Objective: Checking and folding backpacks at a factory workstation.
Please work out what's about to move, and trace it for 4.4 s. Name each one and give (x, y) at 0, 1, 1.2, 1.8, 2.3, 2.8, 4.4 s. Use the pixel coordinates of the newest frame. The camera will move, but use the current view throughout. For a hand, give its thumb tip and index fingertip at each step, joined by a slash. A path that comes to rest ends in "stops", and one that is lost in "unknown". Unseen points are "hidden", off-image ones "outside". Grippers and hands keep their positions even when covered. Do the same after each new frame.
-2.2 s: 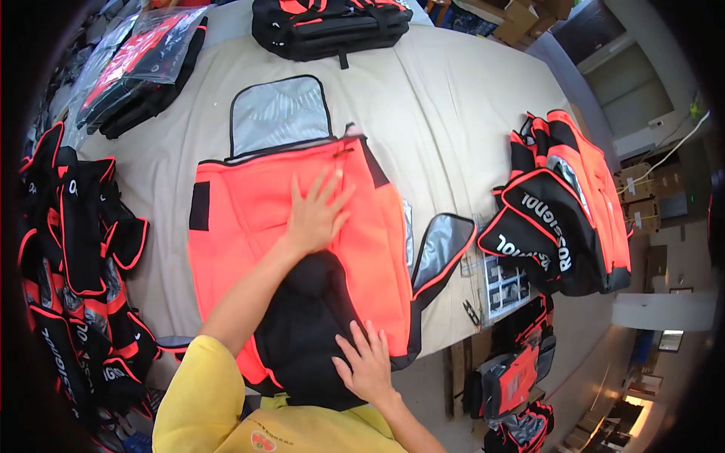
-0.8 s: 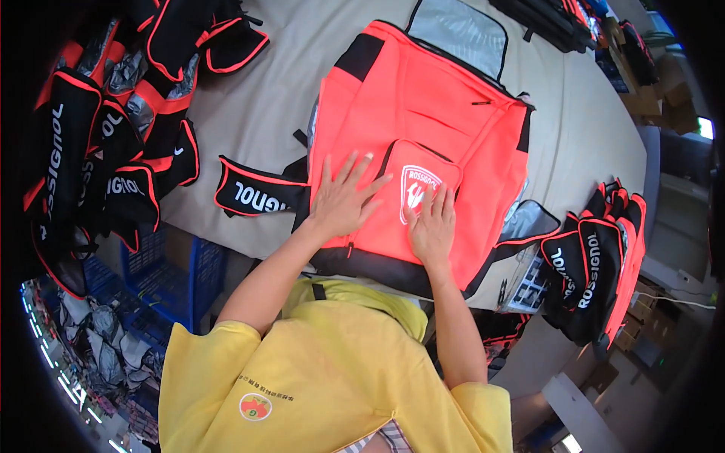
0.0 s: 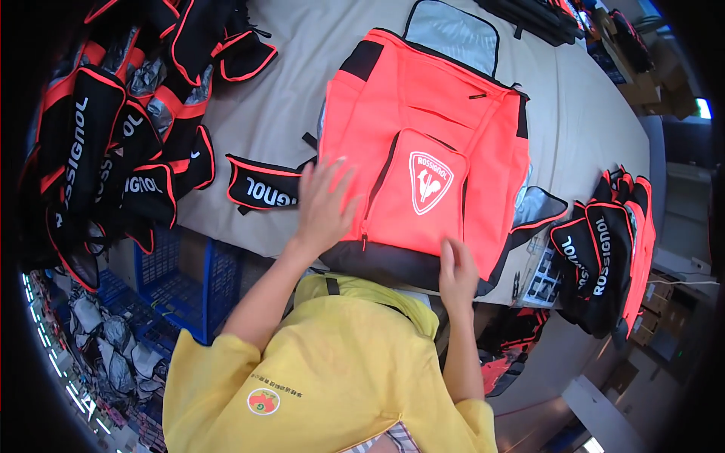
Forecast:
orange and black backpack with white crest: (425, 164) (458, 163) (537, 166) hidden (651, 287) (643, 253) (643, 253)
left hand: (359, 199)/(349, 170) (326, 207)/(348, 205) (400, 199)/(429, 200) (668, 314)/(665, 304) (449, 255)/(449, 258) (309, 230)/(321, 229) (498, 314)/(479, 306)
right hand: (443, 247)/(443, 242) (457, 258)/(451, 246) (559, 302)/(555, 282) (671, 380)/(675, 369) (606, 320)/(603, 311) (619, 301)/(620, 286) (500, 298)/(512, 287)

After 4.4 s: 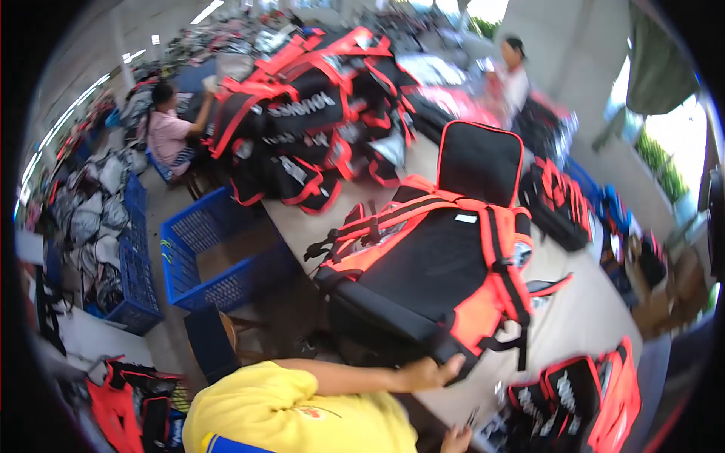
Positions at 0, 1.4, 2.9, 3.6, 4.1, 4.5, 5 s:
left hand: (460, 360)/(445, 364) (373, 305)/(385, 297) (374, 250)/(376, 242) (391, 251)/(387, 245) (394, 298)/(391, 291) (365, 256)/(364, 248) (328, 247)/(325, 257)
right hand: (452, 419)/(466, 415) (408, 285)/(414, 266) (366, 292)/(369, 290) (453, 405)/(459, 406) (413, 273)/(417, 267) (383, 273)/(386, 273) (386, 281)/(394, 285)

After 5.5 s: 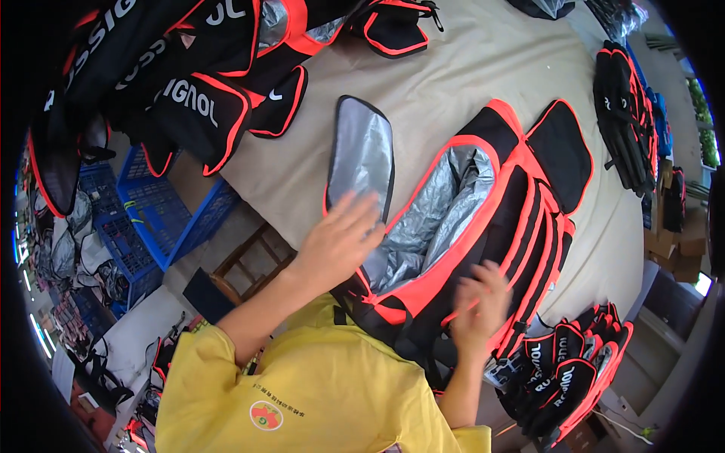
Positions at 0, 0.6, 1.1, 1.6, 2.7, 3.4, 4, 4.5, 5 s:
orange and black backpack with striped straps: (476, 238) (462, 245) (466, 245) (478, 245) (481, 246) (482, 244) (475, 241) (490, 240) (477, 243)
small thread snips on an orange cord: hidden hidden hidden (515, 381) (385, 251) (388, 251) (411, 250) (424, 241) (461, 332)
left hand: (359, 228)/(361, 214) (380, 223)/(382, 217) (371, 228)/(367, 223) (382, 234)/(378, 243) (383, 215)/(386, 246) (385, 217)/(386, 246) (393, 220)/(390, 246) (394, 221)/(392, 241) (392, 217)/(368, 235)
right hand: (470, 291)/(476, 285) (485, 356)/(492, 356) (484, 360)/(487, 363) (512, 381)/(512, 374) (388, 262)/(397, 248) (391, 259)/(398, 250) (406, 257)/(414, 247) (418, 253)/(422, 246) outside

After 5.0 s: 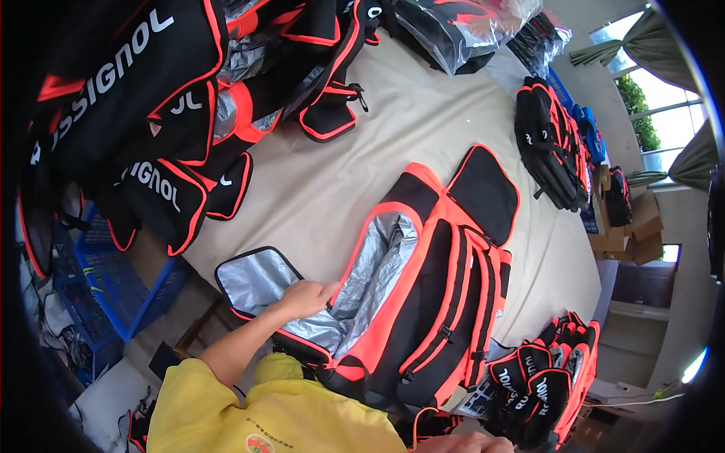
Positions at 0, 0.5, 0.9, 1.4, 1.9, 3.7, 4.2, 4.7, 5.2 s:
small thread snips on an orange cord: (421, 373) (456, 417) (475, 439) (481, 447) (427, 346) (382, 316) stops
left hand: (338, 284)/(319, 302) (339, 282)/(319, 297) (334, 282)/(316, 295) (363, 303)/(349, 302) (363, 303)/(357, 292) (368, 296)/(376, 303) stops
right hand: outside outside (483, 440)/(476, 439) (484, 444)/(476, 442) (426, 359)/(426, 346) (386, 322)/(392, 312) stops

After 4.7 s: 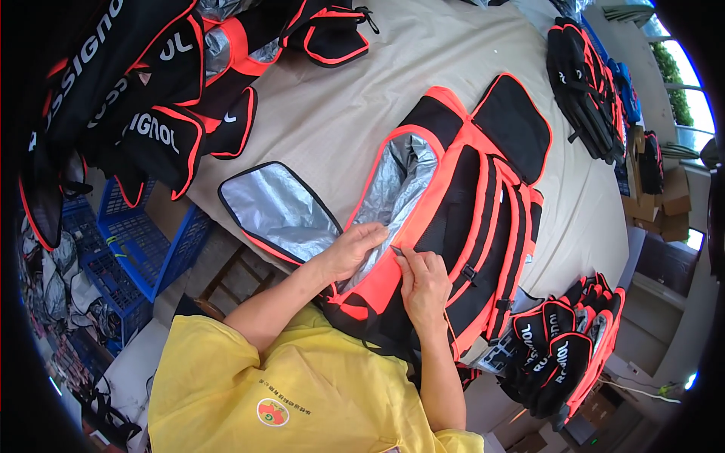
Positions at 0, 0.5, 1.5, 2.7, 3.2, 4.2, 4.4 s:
small thread snips on an orange cord: (398, 251) (400, 254) (400, 253) (422, 231) (411, 231) stops
left hand: (386, 230)/(390, 240) (387, 231)/(393, 240) (387, 231)/(400, 237) (403, 222)/(390, 228) (400, 213)/(405, 225) stops
right hand: (401, 258)/(406, 248) (405, 261)/(410, 250) (405, 260)/(410, 248) (425, 238)/(433, 228) (416, 239)/(421, 229) (416, 234)/(421, 229) (419, 234)/(423, 228)

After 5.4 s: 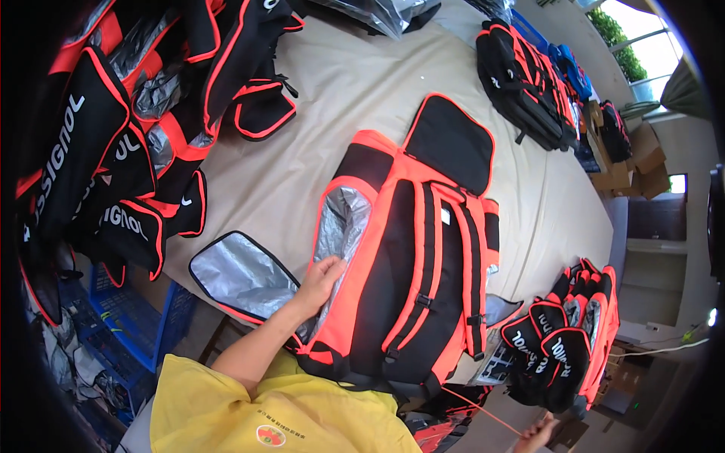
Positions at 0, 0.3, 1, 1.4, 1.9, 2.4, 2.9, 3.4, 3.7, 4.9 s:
orange and black backpack with striped straps: (397, 272) (429, 310) (488, 383) (531, 432) (489, 319) (533, 237) (413, 248) (423, 236) (416, 246) (416, 255)
small thread snips on an orange cord: (552, 420) (506, 363) (478, 335) (478, 335) (478, 335) (478, 335) hidden hidden hidden hidden
left hand: (346, 264)/(347, 277) (328, 254)/(328, 261) (407, 330)/(387, 322) (463, 235)/(448, 248) (362, 322)/(348, 297) (406, 198)/(408, 175) (406, 214)/(410, 185) (401, 214)/(406, 184) (401, 212)/(408, 183) (390, 200)/(390, 184)
right hand: (556, 418)/(549, 411) (511, 363)/(505, 360) (438, 352)/(438, 340) (403, 359)/(407, 344) outside (560, 321)/(553, 323) (456, 181)/(458, 180) (473, 116)/(468, 117) (498, 157)/(494, 161) (469, 223)/(467, 226)

